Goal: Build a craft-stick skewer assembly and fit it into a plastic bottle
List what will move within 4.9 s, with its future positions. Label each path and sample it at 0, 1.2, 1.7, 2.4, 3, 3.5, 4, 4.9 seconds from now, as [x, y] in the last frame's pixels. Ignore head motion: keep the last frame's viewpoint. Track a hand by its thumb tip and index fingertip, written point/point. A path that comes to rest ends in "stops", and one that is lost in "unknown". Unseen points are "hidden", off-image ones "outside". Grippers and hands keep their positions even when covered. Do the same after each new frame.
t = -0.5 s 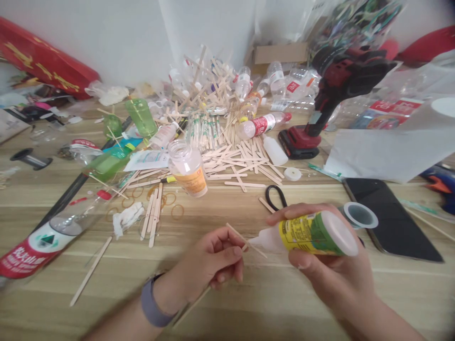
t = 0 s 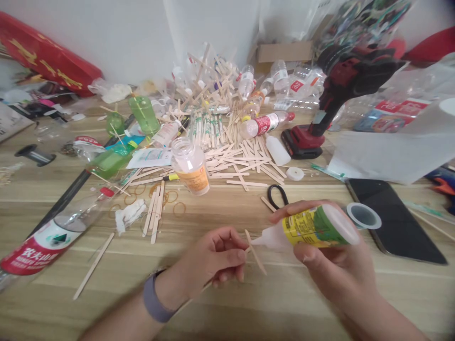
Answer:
glue bottle with yellow-green label: [309, 228] [311, 227] [311, 221] [316, 225] [314, 227] [321, 227] [324, 229] [319, 230]
left hand: [255, 251]/[241, 252] [251, 253]/[241, 250] [251, 245]/[240, 252] [253, 251]/[243, 250] [252, 249]/[242, 249] [249, 242]/[240, 247] [251, 247]/[241, 243] [250, 246]/[242, 249]
right hand: [291, 245]/[289, 215] [297, 244]/[289, 215] [299, 234]/[289, 211] [308, 238]/[294, 212] [301, 239]/[291, 215] [308, 238]/[300, 215] [313, 241]/[302, 213] [305, 240]/[297, 216]

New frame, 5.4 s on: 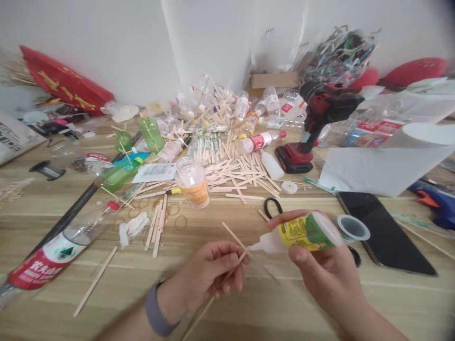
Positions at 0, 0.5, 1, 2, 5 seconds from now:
glue bottle with yellow-green label: [300, 234] [291, 226] [288, 213] [256, 219] [249, 187]
left hand: [244, 254]/[245, 265] [244, 255]/[244, 264] [242, 254]/[242, 258] [236, 248]/[230, 253] [227, 228]/[232, 220]
right hand: [288, 244]/[282, 224] [295, 227]/[279, 214] [295, 211]/[291, 205] [248, 226]/[247, 214] unknown

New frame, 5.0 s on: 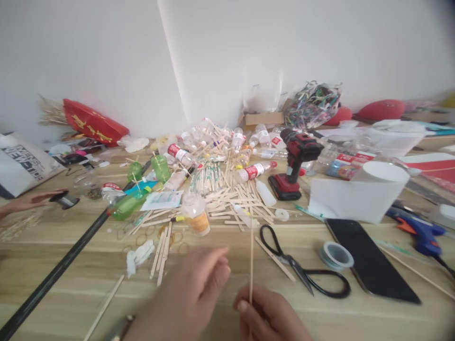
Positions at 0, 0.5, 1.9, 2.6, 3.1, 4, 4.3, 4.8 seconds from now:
bamboo skewer with craft-stick crosspiece: hidden [218, 269] [241, 285] stops
flat wooden craft stick: [274, 259] [274, 259] [246, 256] [240, 261] [241, 260] [239, 265] stops
left hand: [223, 255]/[228, 248] [228, 257]/[231, 262] [244, 277]/[254, 295] [244, 277]/[256, 283] [245, 279]/[254, 299] [245, 281]/[247, 310] [245, 280]/[249, 304] [244, 281]/[248, 304]

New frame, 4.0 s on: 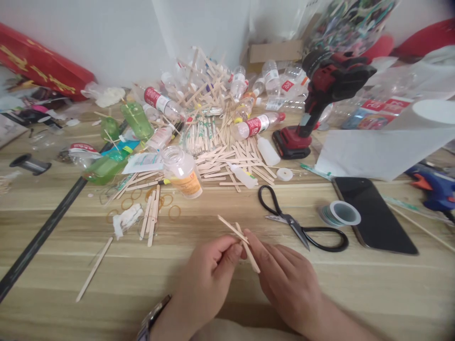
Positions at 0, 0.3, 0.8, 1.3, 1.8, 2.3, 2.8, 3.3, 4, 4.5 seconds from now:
bamboo skewer with craft-stick crosspiece: [235, 248] [234, 248] [233, 249] [234, 253] [235, 257] [226, 249] [223, 258] [218, 271] [210, 275] [205, 265]
flat wooden craft stick: [235, 231] [234, 231] [234, 232] [234, 235] [235, 243] [233, 240] [235, 242] [236, 261] [228, 272] [225, 258]
left hand: [241, 244]/[241, 269] [241, 242]/[244, 263] [240, 243]/[242, 262] [243, 245]/[250, 267] [242, 252]/[251, 269] [231, 245]/[242, 256] [236, 250]/[236, 274] [235, 263]/[244, 273] [229, 268]/[241, 274] [223, 259]/[227, 270]
right hand: [264, 255]/[246, 224] [261, 256]/[244, 226] [263, 262]/[246, 228] [264, 265]/[247, 231] [254, 263]/[239, 235] [257, 236]/[247, 238] [255, 240]/[256, 251] [256, 273]/[238, 244] [240, 299]/[219, 254] [248, 295]/[231, 241]

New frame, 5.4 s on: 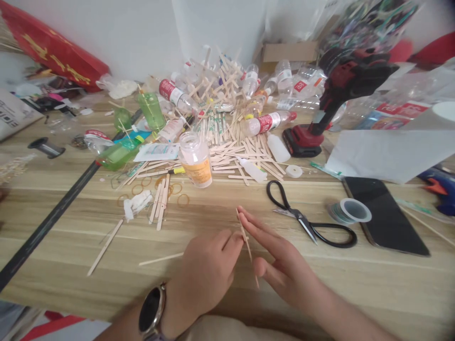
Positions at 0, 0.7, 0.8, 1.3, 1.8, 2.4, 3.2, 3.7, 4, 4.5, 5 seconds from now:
bamboo skewer with craft-stick crosspiece: [217, 245] [221, 248] [221, 248] [218, 238] [213, 237] [212, 238] [211, 237] [216, 240] [211, 237] [215, 240] [218, 242]
flat wooden craft stick: [247, 245] [249, 250] [249, 250] [247, 233] [239, 223] [241, 229] [238, 227] [243, 229] [238, 227] [242, 233] [241, 228]
left hand: [226, 250]/[240, 248] [230, 249]/[246, 255] [230, 250]/[246, 254] [230, 235]/[245, 231] [227, 233]/[235, 233] [226, 234]/[234, 230] [222, 233]/[232, 228] [225, 235]/[238, 236] [220, 231]/[233, 231] [225, 234]/[236, 234] [233, 234]/[243, 242]
right hand: [251, 272]/[237, 213] [245, 270]/[239, 215] [245, 274]/[239, 216] [268, 236]/[255, 223] [248, 244]/[236, 252] [248, 242]/[247, 262] [247, 241]/[248, 264] [250, 247]/[258, 272] [252, 241]/[244, 255] [251, 241]/[247, 247] [252, 232]/[248, 241]

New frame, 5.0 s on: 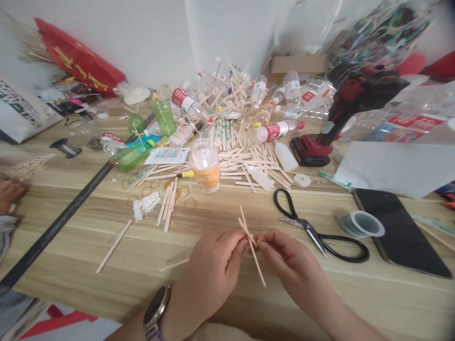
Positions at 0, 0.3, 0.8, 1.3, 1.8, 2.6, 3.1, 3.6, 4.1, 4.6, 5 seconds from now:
bamboo skewer with craft-stick crosspiece: [225, 247] [228, 252] [228, 255] [230, 256] [230, 257] [228, 253] [234, 237] [241, 227] [241, 229] [238, 246] [241, 253]
flat wooden craft stick: [249, 235] [251, 241] [252, 244] [255, 247] [254, 250] [255, 250] [262, 235] [270, 225] [268, 229] [262, 244] [263, 248]
left hand: [241, 241]/[250, 249] [250, 242]/[252, 264] [254, 247]/[253, 273] [258, 251]/[258, 275] [260, 253]/[262, 281] [257, 248]/[253, 273] [250, 239]/[252, 243] [258, 233]/[258, 227] [258, 237]/[260, 236] [263, 246]/[250, 261] [268, 253]/[265, 274]
right hand: [260, 240]/[255, 249] [262, 253]/[250, 230] [257, 264]/[245, 231] [261, 264]/[251, 236] [262, 267]/[250, 240] [258, 263]/[252, 232] [267, 244]/[259, 220] [272, 240]/[266, 212] [270, 240]/[260, 219] [264, 247]/[259, 246] [264, 252]/[266, 269]

